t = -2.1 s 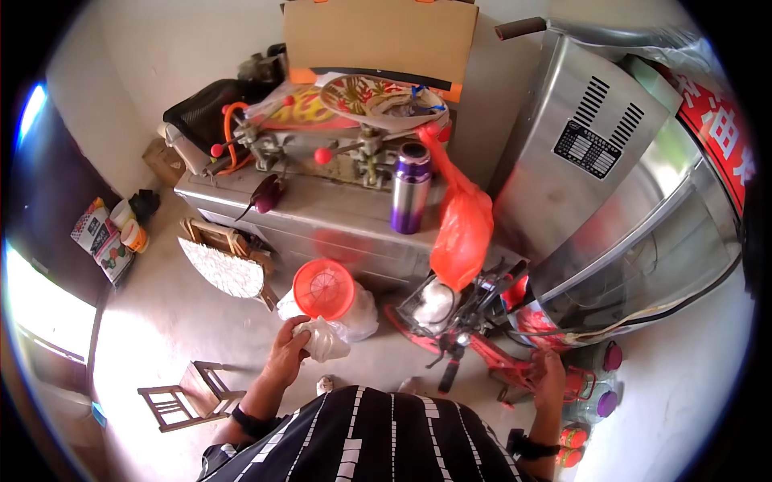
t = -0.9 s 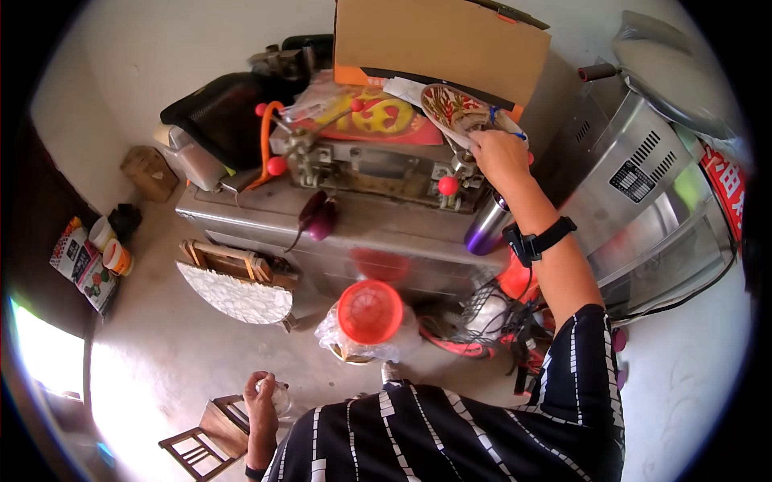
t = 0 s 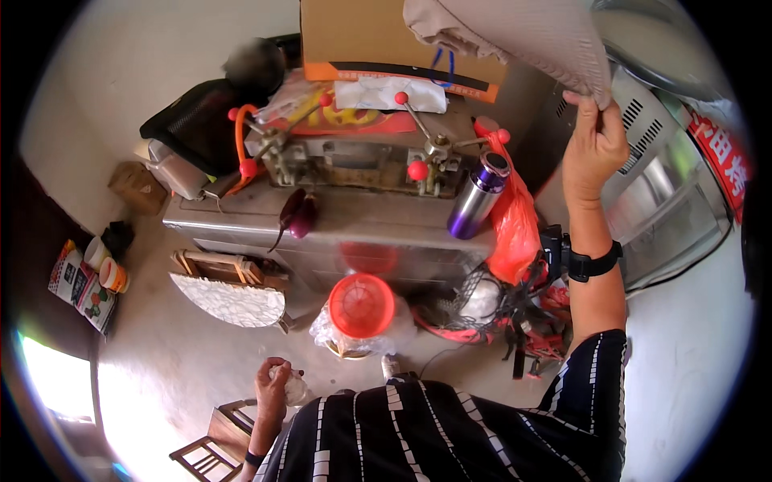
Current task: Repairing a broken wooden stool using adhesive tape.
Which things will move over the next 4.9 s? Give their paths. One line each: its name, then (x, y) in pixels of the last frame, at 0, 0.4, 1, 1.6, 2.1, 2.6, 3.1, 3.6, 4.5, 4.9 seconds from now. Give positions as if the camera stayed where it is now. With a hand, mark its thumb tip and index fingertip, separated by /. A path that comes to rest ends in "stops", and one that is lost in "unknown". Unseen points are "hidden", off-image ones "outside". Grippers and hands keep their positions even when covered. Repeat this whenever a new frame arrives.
crumpled white plastic bag: (297, 390) (283, 400) (344, 429) (522, 460) (582, 442) outside hidden hidden hidden hidden
beige sun hat with patterned lining and blue strap: (519, 30) (680, 123) (690, 374) (634, 476) outside outside hidden hidden hidden outside
left hand: (286, 359)/(285, 358) (281, 372)/(284, 369) (376, 404)/(379, 401) (563, 443)/(562, 431) (616, 428)/(614, 433) outside unknown
right hand: (584, 89)/(585, 78) (711, 227)/(704, 209) (656, 467)/(656, 456) outside unknown

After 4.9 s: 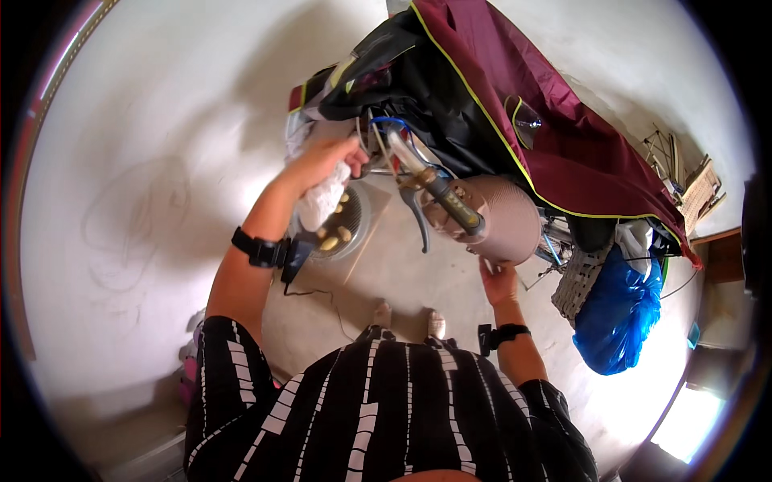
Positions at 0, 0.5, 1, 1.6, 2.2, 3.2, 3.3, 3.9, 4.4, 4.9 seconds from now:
crumpled white plastic bag: (322, 199) (296, 322) (304, 380) (300, 436) outside outside outside outside outside outside
beige sun hat with patterned lining and blue strap: (485, 217) (393, 206) (393, 206) (393, 206) hidden hidden hidden hidden hidden hidden
left hand: (355, 136)/(360, 160) (276, 271)/(300, 274) (270, 381)/(267, 355) (284, 446)/(282, 438) outside outside outside outside outside outside
right hand: (500, 256)/(496, 249) (487, 274)/(478, 271) (426, 294)/(417, 290) (400, 325)/(398, 318) (315, 360)/(321, 358) outside outside outside outside unknown

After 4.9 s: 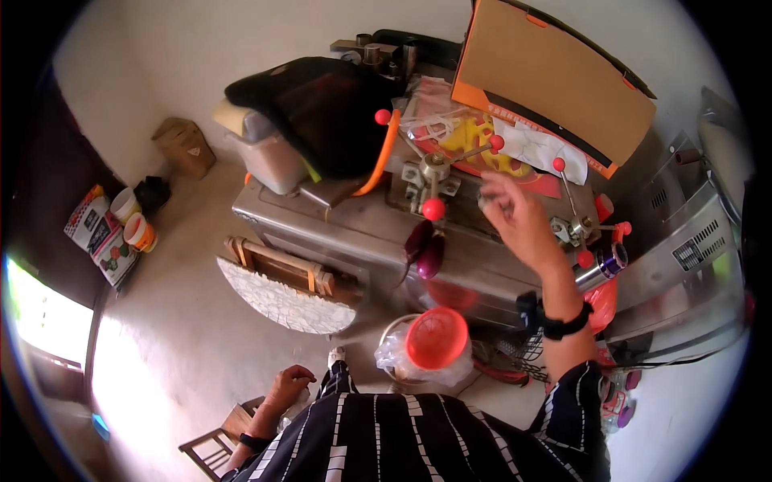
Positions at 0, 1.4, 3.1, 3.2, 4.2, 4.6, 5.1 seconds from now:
crumpled white plastic bag: (296, 407) (257, 282) (262, 326) (260, 327) (248, 276) (247, 261) (272, 208)
white paper sheets with black tape: (540, 149) (540, 149) (548, 103) (554, 97) (542, 267) (525, 311) (497, 338)
tangled white ribbon strip: (429, 129) (336, 197) (288, 293) (289, 294) (266, 251) (267, 243) (291, 186)
left hand: (307, 375)/(311, 374) (269, 243)/(300, 239) (281, 286)/(279, 289) (280, 287)/(278, 290) (263, 232)/(271, 241) (256, 222)/(269, 204) (298, 146)/(303, 144)
right hand: (486, 198)/(487, 173) (345, 208)/(344, 190) (556, 131)/(558, 111) (561, 127)/(566, 108) (572, 258)/(583, 242) (546, 303)/(556, 297) (516, 331)/(530, 322)

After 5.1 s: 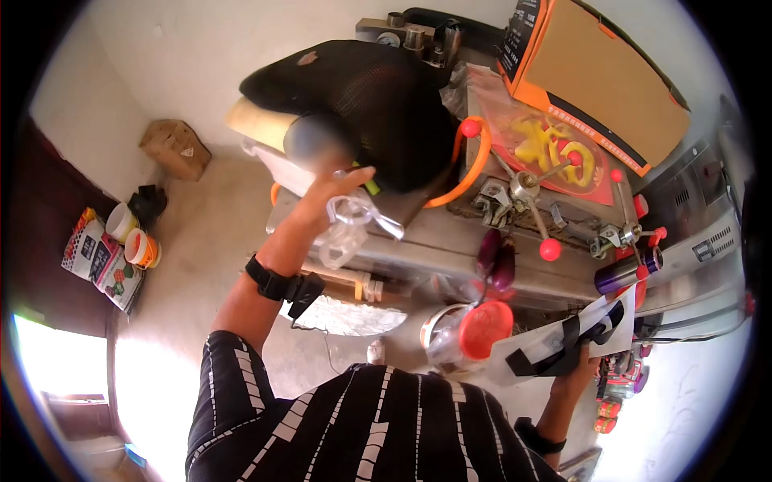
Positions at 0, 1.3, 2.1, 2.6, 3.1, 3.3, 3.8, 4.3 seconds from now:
crumpled white plastic bag: (339, 243) (286, 36) (119, 102) (101, 301) (218, 470) outside (338, 481) (350, 474)
white paper sheets with black tape: (567, 341) (555, 342) (533, 330) (536, 346) (461, 429) (371, 460) (357, 382) (410, 323)
tangled white ribbon strip: (358, 213) outside (52, 92) (25, 273) (157, 468) outside (343, 469) (351, 455)
black mesh seat cover: (356, 108) (347, 15) (175, 79) (155, 248) (188, 391) (223, 419) (320, 390) (346, 285)
left hand: (364, 165)/(362, 158) outside unknown
right hand: (584, 335)/(592, 323) (571, 339)/(575, 326) (545, 326)/(547, 313) (548, 338)/(547, 323) (466, 388)/(443, 382) (384, 408)/(341, 401) (352, 350)/(328, 342) (340, 315)/(312, 307)

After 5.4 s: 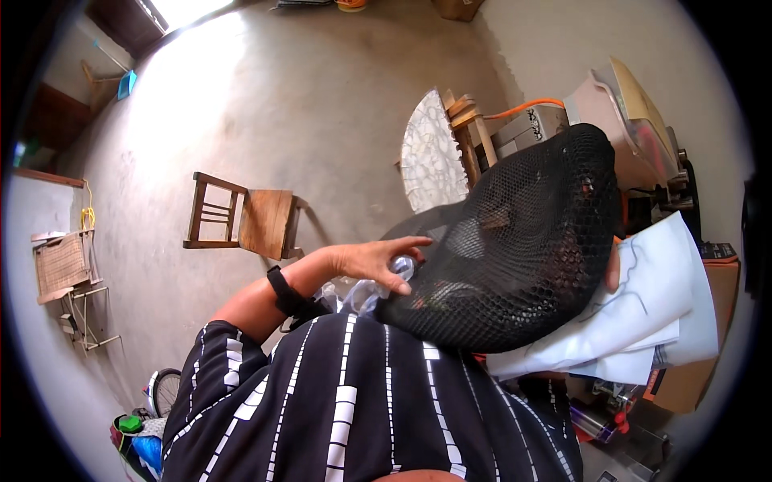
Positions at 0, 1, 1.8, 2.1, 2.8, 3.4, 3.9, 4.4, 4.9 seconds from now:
crumpled white plastic bag: (332, 298) (308, 279) (194, 198) (165, 173) (149, 209) (182, 194) (152, 265) (86, 254) (53, 180)
white paper sheets with black tape: (627, 307) (527, 208) (444, 169) (427, 125) (446, 176) (496, 262) (488, 226) (286, 213) (188, 8)
tangled white ribbon strip: (376, 287) (334, 258) (151, 162) (139, 158) (115, 204) (143, 193) (117, 249) (82, 224) (55, 159)
black mesh seat cover: (513, 247) (425, 221) (192, 138) (169, 135) (157, 169) (179, 172) (136, 209) (71, 186) (62, 108)
left hand: (405, 290)/(426, 235) (355, 224)/(347, 234) (149, 142)/(158, 128) (144, 156)/(147, 156) (115, 192)/(115, 193) (143, 183)/(152, 178) (107, 225)/(112, 229) (73, 198)/(79, 183) (57, 132)/(62, 123)
right hand: (576, 210)/(557, 182) (543, 205)/(536, 180) (461, 148)/(442, 145) (450, 117)/(433, 117) (463, 142)/(439, 141) (521, 227)/(496, 219) (510, 187)/(486, 173) (282, 42)/(304, 51) outside

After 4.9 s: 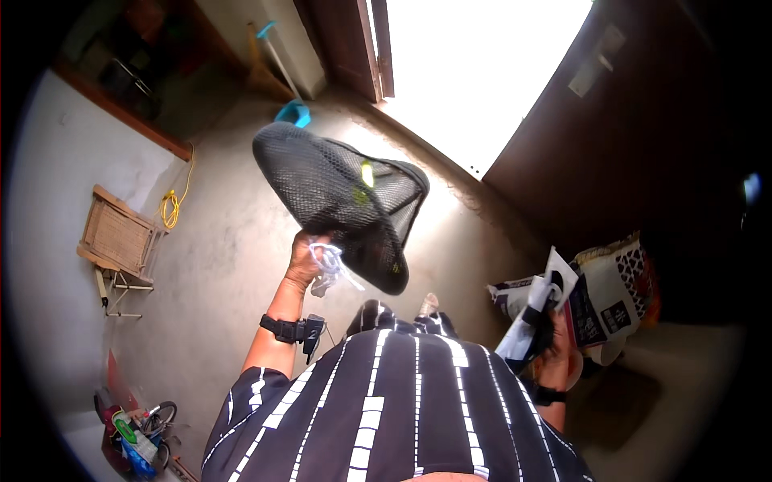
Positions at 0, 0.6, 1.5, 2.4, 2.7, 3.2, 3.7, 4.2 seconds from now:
crumpled white plastic bag: (323, 280) (329, 138) (379, 126) (405, 56) (415, 32) (444, 7) outside outside
white paper sheets with black tape: (537, 311) (416, 176) (485, 60) (504, 73) (504, 70) (518, 62) (541, 60) (533, 45)
tangled white ribbon strip: (328, 258) (325, 121) (388, 114) (390, 39) (401, 16) outside outside outside
black mesh seat cover: (344, 202) (380, 97) (442, 70) (444, 44) (447, 26) (464, 17) outside outside
left hand: (335, 229)/(339, 220) (338, 95)/(363, 104) (397, 114)/(400, 100) (391, 31)/(404, 32) (398, 7)/(414, 6) outside outside outside
right hand: (548, 308)/(543, 297) (430, 170)/(414, 169) (499, 52)/(490, 44) (510, 67)/(503, 68) (513, 62)/(505, 58) (522, 56)/(513, 55) (549, 59)/(540, 59) (539, 40)/(532, 47)

